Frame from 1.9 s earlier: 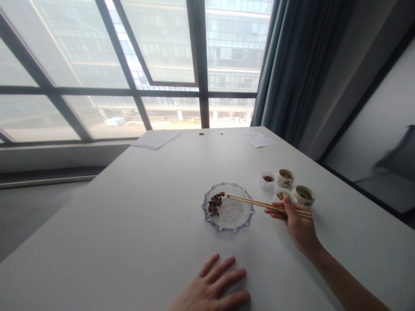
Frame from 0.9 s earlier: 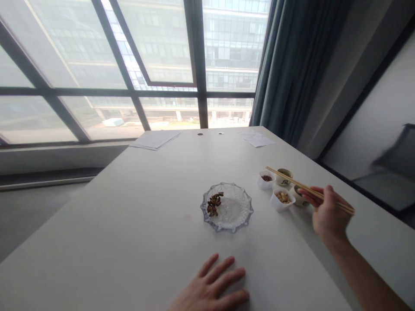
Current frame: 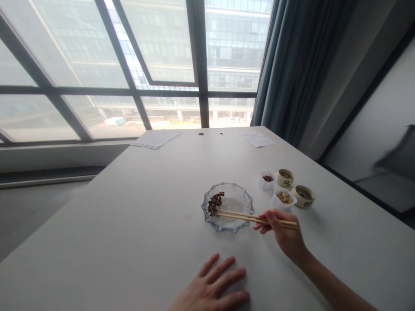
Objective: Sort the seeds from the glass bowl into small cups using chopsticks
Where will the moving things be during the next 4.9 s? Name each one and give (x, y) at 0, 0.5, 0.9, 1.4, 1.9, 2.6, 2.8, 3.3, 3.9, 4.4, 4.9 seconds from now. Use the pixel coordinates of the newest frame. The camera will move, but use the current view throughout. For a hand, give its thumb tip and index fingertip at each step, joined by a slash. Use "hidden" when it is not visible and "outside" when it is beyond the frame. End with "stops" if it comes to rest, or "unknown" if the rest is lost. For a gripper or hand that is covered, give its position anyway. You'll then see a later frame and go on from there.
pair of wooden chopsticks: (257, 219) (259, 217) (284, 200) (307, 191) (280, 198) (279, 197) (276, 197) (275, 195) (275, 200) stops
small dark seed: hidden (218, 208) (240, 184) (254, 181) (254, 181) (254, 181) (254, 181) (252, 181) (251, 184) stops
right hand: (266, 210)/(259, 218) (269, 207)/(261, 215) (296, 192)/(285, 198) (319, 184)/(306, 190) (279, 196)/(274, 196) (279, 194)/(273, 196) (276, 194)/(270, 196) (276, 193)/(270, 193) (274, 197)/(269, 200) (273, 197)/(267, 198) (278, 194)/(272, 198)

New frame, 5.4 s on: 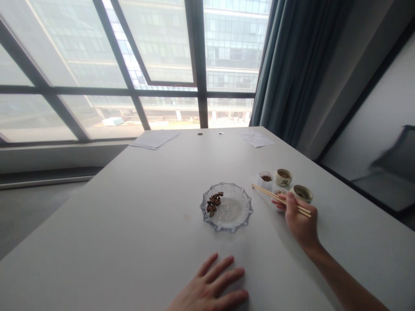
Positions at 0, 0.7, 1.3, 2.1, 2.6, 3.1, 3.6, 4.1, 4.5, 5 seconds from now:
pair of wooden chopsticks: (282, 200) (280, 200) (281, 199) (287, 198) (306, 195) (298, 194) (251, 216) (258, 215) (261, 214) (264, 213)
small dark seed: (253, 187) (253, 187) (253, 187) (251, 190) (262, 176) hidden hidden hidden hidden hidden
right hand: (287, 191)/(278, 195) (280, 195)/(276, 199) (282, 190)/(277, 194) (303, 185)/(288, 199) (328, 185)/(304, 195) (315, 188)/(297, 194) (262, 208)/(252, 218) (268, 205)/(257, 214) (272, 204)/(260, 212) (276, 199)/(266, 211)

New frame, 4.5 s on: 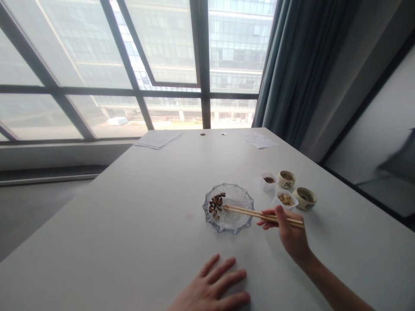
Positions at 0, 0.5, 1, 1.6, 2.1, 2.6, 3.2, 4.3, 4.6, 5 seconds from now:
pair of wooden chopsticks: (264, 216) (267, 215) (314, 194) (303, 196) (260, 216) (261, 217) (313, 195) (258, 221) stops
right hand: (275, 206)/(263, 213) (278, 201)/(268, 213) (335, 186)/(312, 193) (323, 188)/(303, 194) (270, 208)/(260, 216) (270, 208)/(261, 215) (331, 185)/(311, 193) (269, 211)/(259, 220) stops

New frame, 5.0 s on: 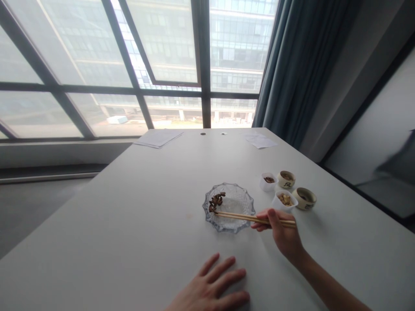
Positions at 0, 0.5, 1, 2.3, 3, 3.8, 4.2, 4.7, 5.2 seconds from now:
pair of wooden chopsticks: (256, 219) (295, 199) (309, 193) (258, 216) (257, 217) (309, 193) (286, 200) (256, 217) (255, 213)
right hand: (267, 210)/(257, 219) (313, 191)/(295, 198) (326, 187)/(309, 192) (270, 209)/(259, 216) (267, 209)/(257, 216) (324, 186)/(307, 191) (301, 195)/(286, 199) (264, 213)/(253, 218) (263, 209)/(253, 213)

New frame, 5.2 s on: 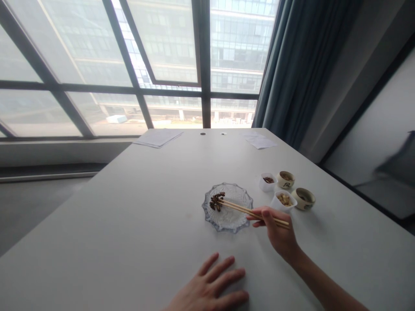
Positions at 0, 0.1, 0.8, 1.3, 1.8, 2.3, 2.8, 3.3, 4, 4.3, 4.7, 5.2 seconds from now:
pair of wooden chopsticks: (254, 213) (257, 213) (311, 193) (303, 196) (259, 209) (257, 210) (257, 210) (281, 201) (301, 197) (266, 212) (258, 213) (261, 212)
right hand: (263, 209)/(252, 213) (265, 208)/(254, 212) (330, 187)/(308, 192) (318, 190)/(300, 194) (263, 207)/(255, 209) (263, 207)/(254, 210) (261, 208)/(254, 211) (288, 196)/(279, 198) (310, 191)/(298, 194) (272, 207)/(263, 210) (264, 210)/(254, 212) (268, 207)/(259, 211)

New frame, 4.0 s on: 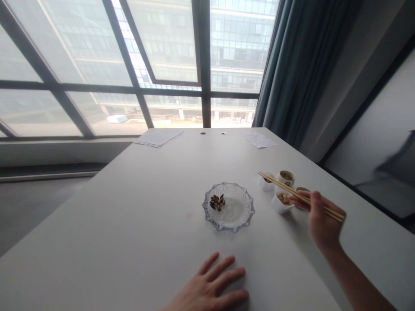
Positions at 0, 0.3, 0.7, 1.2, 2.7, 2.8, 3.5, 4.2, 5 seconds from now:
pair of wooden chopsticks: (302, 196) (266, 211) (258, 212) (262, 211) (297, 194) (307, 193) (268, 210) (263, 214) (306, 193)
right hand: (311, 190)/(298, 193) (272, 207)/(263, 210) (264, 209)/(254, 211) (268, 206)/(259, 210) (310, 188)/(295, 192) (321, 186)/(304, 190) (278, 203)/(268, 208) (270, 207)/(261, 212) (317, 187)/(303, 191)

